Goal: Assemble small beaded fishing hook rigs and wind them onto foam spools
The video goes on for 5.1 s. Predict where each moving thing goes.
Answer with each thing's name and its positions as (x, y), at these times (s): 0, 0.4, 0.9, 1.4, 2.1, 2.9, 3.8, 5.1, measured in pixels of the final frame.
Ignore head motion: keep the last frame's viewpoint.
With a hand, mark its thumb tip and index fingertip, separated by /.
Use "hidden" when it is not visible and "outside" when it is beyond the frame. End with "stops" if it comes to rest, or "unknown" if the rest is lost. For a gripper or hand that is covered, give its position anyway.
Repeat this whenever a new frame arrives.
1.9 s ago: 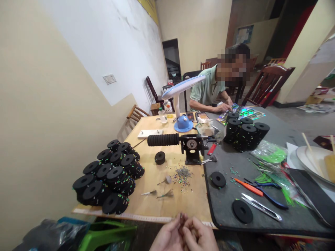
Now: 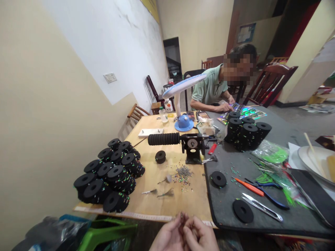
left hand: (185, 213)/(186, 217) (185, 213)/(185, 216) (185, 214)/(186, 217) (184, 214)/(186, 217) (187, 213)/(188, 218) (183, 215)/(183, 216) (184, 216)/(186, 221) (183, 217)/(186, 224)
right hand: (182, 227)/(185, 236) (182, 227)/(185, 236) (182, 227)/(186, 236) (181, 228)/(185, 237) (182, 226)/(185, 236) (188, 222)/(187, 229) (184, 224)/(186, 234) (183, 224)/(186, 234)

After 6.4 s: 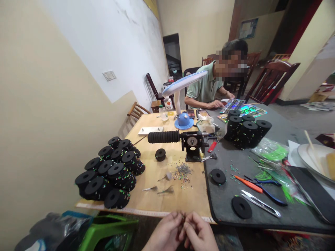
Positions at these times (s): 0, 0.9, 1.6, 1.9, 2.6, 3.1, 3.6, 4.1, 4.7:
left hand: (183, 213)/(185, 219) (185, 220)/(184, 223) (176, 204)/(178, 211) (183, 220)/(184, 217) (182, 215)/(182, 218) (180, 223)/(181, 227) (188, 228)/(188, 231) (186, 220)/(184, 224) (187, 230)/(187, 229)
right hand: (182, 220)/(185, 230) (186, 219)/(186, 226) (185, 217)/(187, 225) (184, 218)/(186, 226) (186, 215)/(184, 224) (184, 216)/(186, 221) (188, 223)/(187, 222) (190, 224)/(186, 224) (193, 221)/(188, 217)

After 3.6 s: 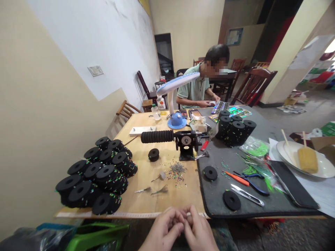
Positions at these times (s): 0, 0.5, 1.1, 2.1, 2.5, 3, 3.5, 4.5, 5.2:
thin fishing line rig with small beads: (185, 217) (183, 218) (186, 218) (181, 219) (181, 223) (177, 221) stops
left hand: (184, 225)/(184, 228) (182, 217)/(180, 221) (183, 227)/(183, 226) (176, 212)/(176, 215) (175, 216)/(175, 218) stops
right hand: (183, 220)/(182, 220) (185, 221)/(182, 221) (189, 218)/(183, 215) (185, 224)/(184, 231) (181, 226)/(181, 233) (177, 228)/(179, 236) stops

